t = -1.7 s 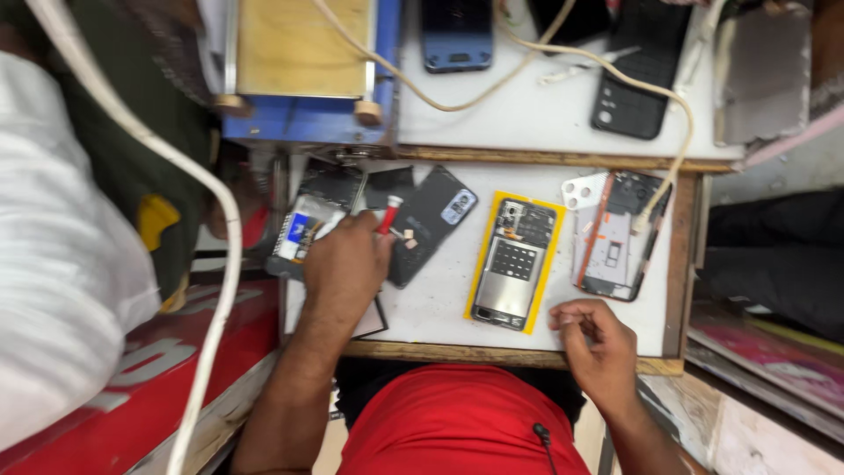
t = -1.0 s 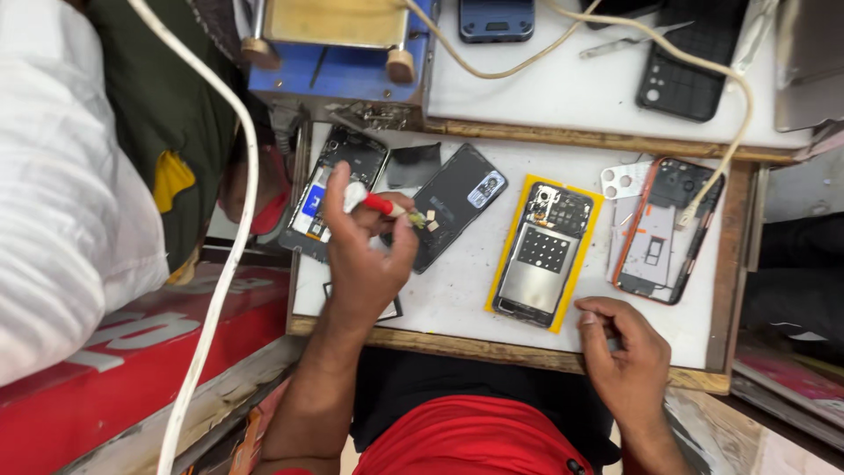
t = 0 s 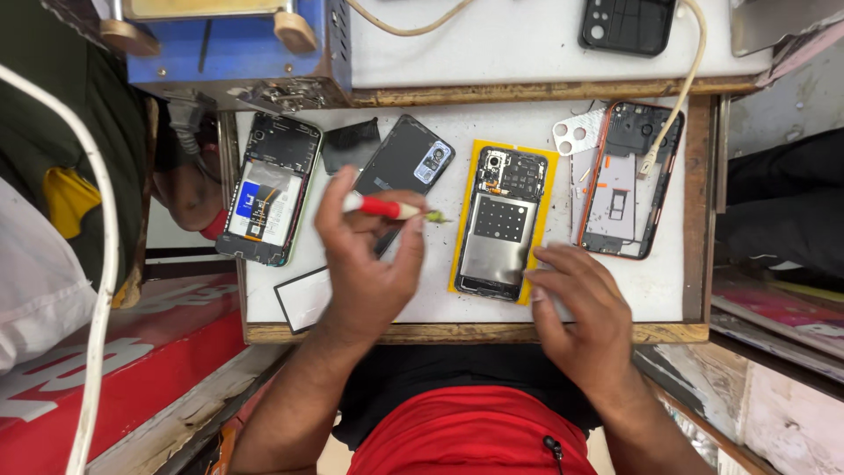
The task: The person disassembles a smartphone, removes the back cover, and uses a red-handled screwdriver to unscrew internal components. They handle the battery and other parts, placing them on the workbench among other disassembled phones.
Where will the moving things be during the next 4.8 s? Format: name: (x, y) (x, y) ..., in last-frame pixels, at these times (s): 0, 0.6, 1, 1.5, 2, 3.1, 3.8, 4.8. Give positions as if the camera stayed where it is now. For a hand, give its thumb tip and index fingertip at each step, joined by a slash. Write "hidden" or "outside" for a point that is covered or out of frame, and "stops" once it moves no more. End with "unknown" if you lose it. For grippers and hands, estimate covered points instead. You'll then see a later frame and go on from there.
red-handled screwdriver: (384, 208) (462, 168) (461, 167) (474, 163) (487, 158) hidden (310, 229) (403, 279)
left hand: (415, 220)/(353, 175) (481, 181)/(455, 132) (481, 181)/(453, 133) (496, 184)/(528, 142) (489, 173)/(516, 130) (490, 182)/(524, 138) (342, 226)/(278, 193) (427, 287)/(382, 250)
right hand: (536, 289)/(531, 271) (473, 292)/(481, 237) (474, 291)/(480, 237) (474, 288)/(482, 235) (477, 284)/(482, 232) (478, 281)/(482, 233) (530, 265)/(518, 252) (517, 272)/(509, 260)

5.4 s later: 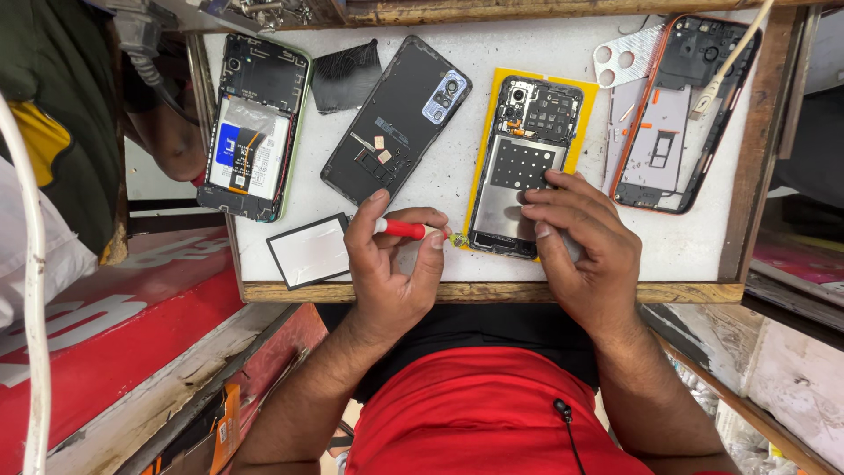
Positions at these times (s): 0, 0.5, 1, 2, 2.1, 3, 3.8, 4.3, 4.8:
red-handled screwdriver: (406, 230) (403, 228) (482, 282) (475, 271) (476, 270) (480, 268) (340, 164) (357, 180) (453, 212)
left hand: (436, 238)/(389, 196) (434, 234)/(386, 195) (489, 299)/(524, 303) (484, 290)/(508, 275) (473, 282)/(499, 269) (482, 298)/(512, 292) (371, 162)/(316, 128) (398, 185)/(330, 143) (494, 230)/(439, 171)
right hand: (540, 221)/(531, 210) (539, 222)/(530, 211) (542, 225)/(531, 211) (549, 225)/(535, 211) (549, 225)/(535, 211) (546, 223)/(535, 209) (543, 226)/(530, 214) (538, 231)/(530, 218) (513, 248)/(522, 229)

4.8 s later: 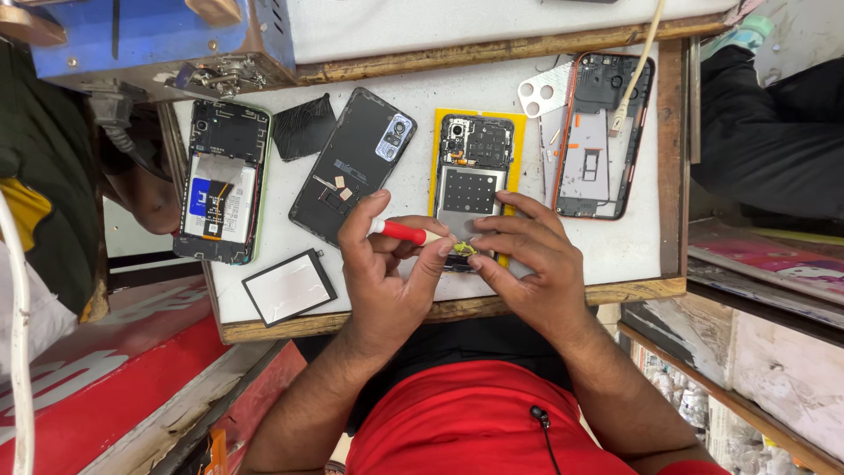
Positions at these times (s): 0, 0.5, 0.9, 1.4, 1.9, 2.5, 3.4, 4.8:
red-handled screwdriver: (406, 234) (395, 232) (392, 231) (449, 240) (476, 250) (489, 255) (455, 268) hidden
left hand: (447, 247)/(388, 198) (438, 243)/(378, 198) (429, 243)/(376, 198) (482, 253)/(434, 205) (507, 260)/(473, 217) (518, 261)/(486, 230) (483, 268)/(447, 254) (493, 270)/(519, 257)
right hand: (471, 262)/(476, 243) (474, 254)/(478, 242) (517, 252)/(517, 242) (518, 259)/(531, 254) (516, 264)/(525, 259) (517, 263)/(528, 257) (521, 238)/(529, 230) (511, 277)/(522, 269)

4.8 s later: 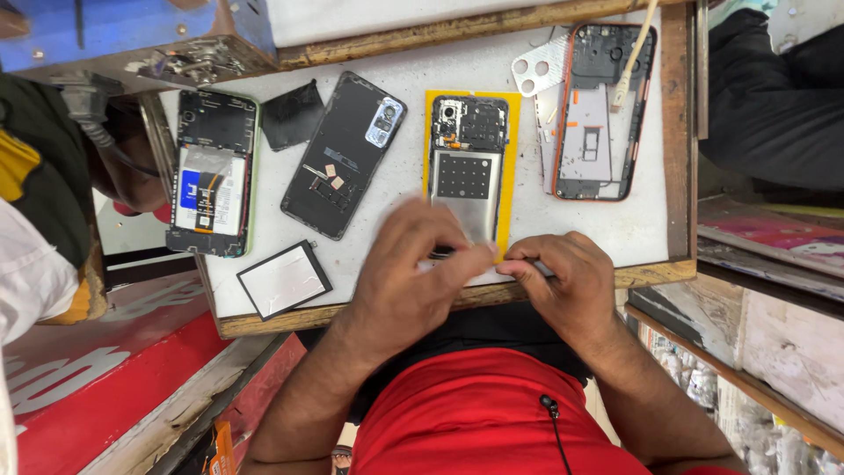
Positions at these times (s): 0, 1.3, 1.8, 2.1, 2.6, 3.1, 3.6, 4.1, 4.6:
red-handled screwdriver: hidden (471, 264) (472, 266) (472, 267) (480, 269) (455, 268) (471, 264) (493, 268) (494, 260)
left hand: (482, 257)/(505, 242) (497, 290)/(514, 275) (483, 259)/(484, 242) (496, 277)/(468, 244) (510, 275)/(473, 259) (499, 260)/(490, 252) (487, 265)/(492, 266) (513, 286)/(536, 282) (510, 292)/(538, 271)
right hand: (507, 262)/(518, 254) (507, 260)/(512, 250) (498, 264)/(507, 254) (500, 265)/(507, 254) (493, 269)/(510, 237) (546, 245)/(540, 220) (540, 242)/(532, 221) (540, 241)/(528, 223) (518, 244)/(519, 220)

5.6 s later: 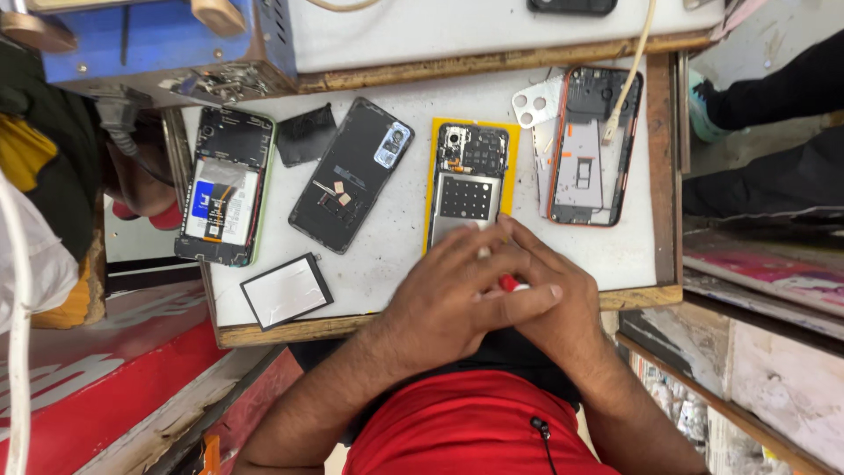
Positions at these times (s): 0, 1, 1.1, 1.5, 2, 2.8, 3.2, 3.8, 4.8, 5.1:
red-handled screwdriver: (508, 282) (506, 280) (501, 276) (462, 270) (467, 269) (516, 285) stops
left hand: (507, 296)/(556, 295) (509, 302)/(536, 292) (508, 301)/(538, 283) (478, 273)/(461, 249) (489, 276)/(485, 262) (518, 295)/(551, 289) (524, 294)/(558, 300) (523, 295)/(557, 302) (521, 302)/(561, 298) (519, 306)/(558, 300)
right hand: (492, 281)/(496, 242) (496, 285)/(493, 245) (498, 281)/(491, 240) (485, 292)/(487, 240) (485, 291)/(484, 240) (534, 307)/(541, 247) (534, 295)/(532, 255) (522, 295)/(541, 263) (525, 290)/(557, 273) (531, 287)/(560, 272)

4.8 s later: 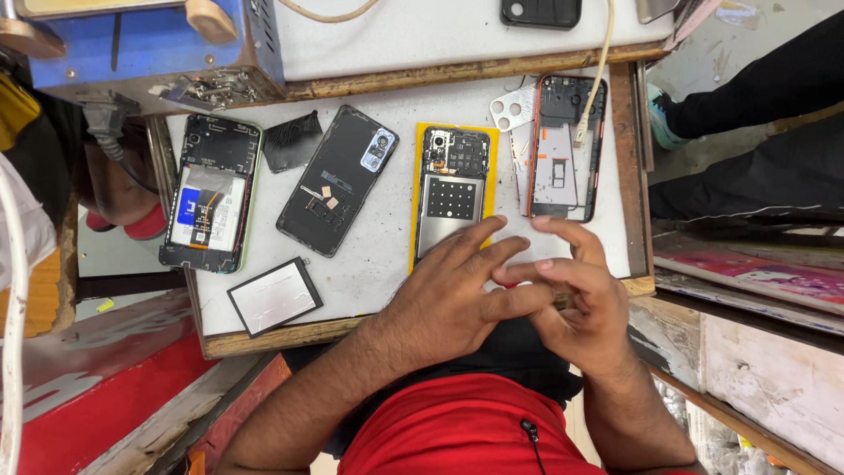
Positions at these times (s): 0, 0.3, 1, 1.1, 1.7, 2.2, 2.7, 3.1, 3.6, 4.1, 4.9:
red-handled screwdriver: (509, 282) (510, 281) (349, 228) (352, 227) (341, 250) (278, 220) (300, 213) (301, 220) (409, 244) (412, 245) (423, 258)
left hand: (510, 296)/(548, 288) (509, 298)/(546, 290) (376, 229)/(328, 199) (379, 229)/(332, 196) (370, 251)/(323, 220) (306, 217)/(245, 196) (327, 212)/(277, 185) (332, 221)/(276, 194) (435, 257)/(398, 215) (436, 256)/(403, 218) (443, 263)/(416, 233)
right hand: (515, 284)/(545, 264) (519, 281)/(547, 264) (501, 251)/(497, 236) (501, 251)/(497, 236) (471, 274)/(464, 238) (500, 258)/(495, 240) (504, 253)/(499, 239) (507, 252)/(501, 238) (515, 255)/(496, 237) (515, 255)/(492, 240) (513, 256)/(490, 241)

